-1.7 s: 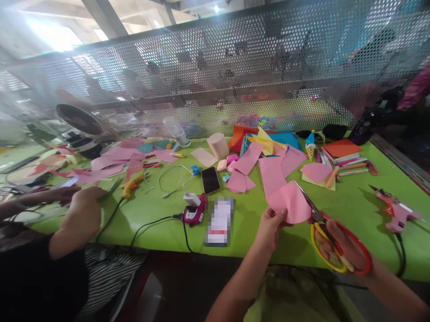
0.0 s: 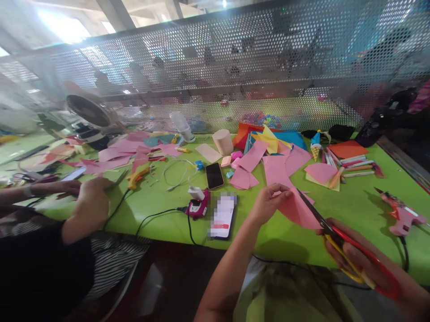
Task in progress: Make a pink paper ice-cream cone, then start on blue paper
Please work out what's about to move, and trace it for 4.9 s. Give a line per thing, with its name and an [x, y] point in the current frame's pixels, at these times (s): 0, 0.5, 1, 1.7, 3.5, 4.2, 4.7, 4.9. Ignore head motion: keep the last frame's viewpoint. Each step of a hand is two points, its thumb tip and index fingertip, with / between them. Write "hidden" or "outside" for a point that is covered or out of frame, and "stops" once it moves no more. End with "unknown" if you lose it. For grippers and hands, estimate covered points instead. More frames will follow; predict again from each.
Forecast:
red and yellow scissors: hidden [330, 233] [332, 215] [333, 199] [341, 205] [345, 205] [342, 214] [340, 219]
rounded pink paper piece: [300, 208] [296, 217] [296, 215] [268, 198] [253, 196] stops
squarish pink paper piece: hidden hidden hidden hidden [307, 189] [288, 179] stops
left hand: [294, 191]/[292, 195] [297, 197]/[293, 201] [295, 196]/[294, 200] [262, 186]/[261, 182] [300, 187]/[291, 192] [283, 179]/[280, 181] stops

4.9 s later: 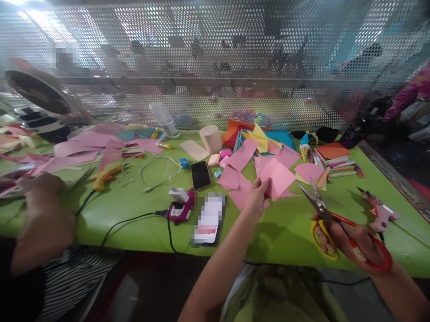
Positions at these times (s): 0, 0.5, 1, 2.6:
red and yellow scissors: [330, 219] [329, 219] hidden [337, 234]
squarish pink paper piece: [277, 178] [281, 179] [285, 180] [285, 188]

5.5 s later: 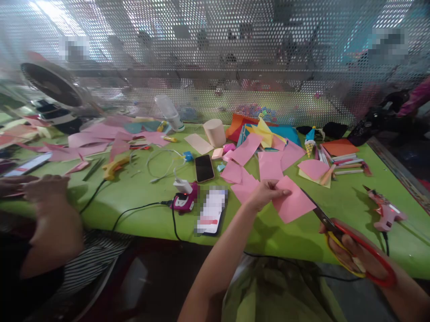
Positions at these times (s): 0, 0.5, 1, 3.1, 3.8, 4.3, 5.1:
red and yellow scissors: hidden [335, 231] [333, 231] hidden hidden hidden [307, 180]
squarish pink paper piece: [293, 199] [294, 201] [294, 204] [296, 209] [297, 210] [277, 185] [264, 192]
left hand: [291, 193]/[286, 193] [293, 194]/[281, 197] [296, 198]/[290, 198] [299, 203]/[293, 202] [300, 206]/[296, 204] [276, 175]/[271, 178] [256, 204]/[253, 184]

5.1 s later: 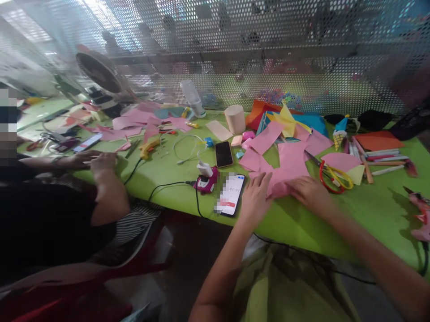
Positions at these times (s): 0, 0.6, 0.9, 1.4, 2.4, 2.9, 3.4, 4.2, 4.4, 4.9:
squarish pink paper piece: [282, 182] [289, 183] [310, 173] [319, 189] [316, 206] stops
orange marker: [366, 167] [366, 167] [366, 167] [366, 167] [366, 167] [366, 167] [366, 167] [370, 174] [374, 174] [377, 188]
left hand: [273, 193]/[272, 173] [275, 194]/[274, 181] [276, 178]/[268, 167] [290, 190]/[293, 177] [310, 242]/[318, 225] [311, 245]/[317, 224] [308, 242]/[317, 225] [306, 239]/[317, 224] [307, 240]/[317, 225] [314, 216]/[322, 196]
right hand: [290, 191]/[285, 184] [304, 183]/[301, 183] [322, 175]/[324, 173] [344, 196]/[335, 190] [354, 173]/[348, 170] [365, 170]/[360, 165] unknown

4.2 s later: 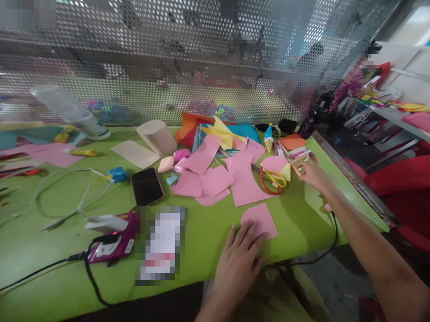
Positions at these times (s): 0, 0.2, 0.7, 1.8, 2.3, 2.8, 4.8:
orange marker: [295, 169] [298, 169] [299, 186] [290, 216] [290, 212] [291, 213] [299, 177]
left hand: [263, 253]/[268, 233] [264, 254]/[269, 233] [262, 229]/[264, 206] [274, 227]/[268, 231] [274, 227]/[268, 232] [274, 228]/[270, 235] unknown
right hand: [302, 176]/[299, 168] [302, 177]/[301, 169] [310, 191]/[302, 185] [286, 210]/[283, 214] [286, 206]/[283, 212] unknown

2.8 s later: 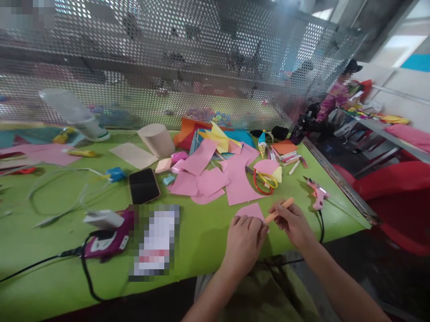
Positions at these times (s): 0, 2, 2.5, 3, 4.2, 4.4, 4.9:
orange marker: [279, 210] [288, 180] stops
white marker with teal end: [294, 167] hidden hidden hidden [282, 230] [318, 206] [275, 200]

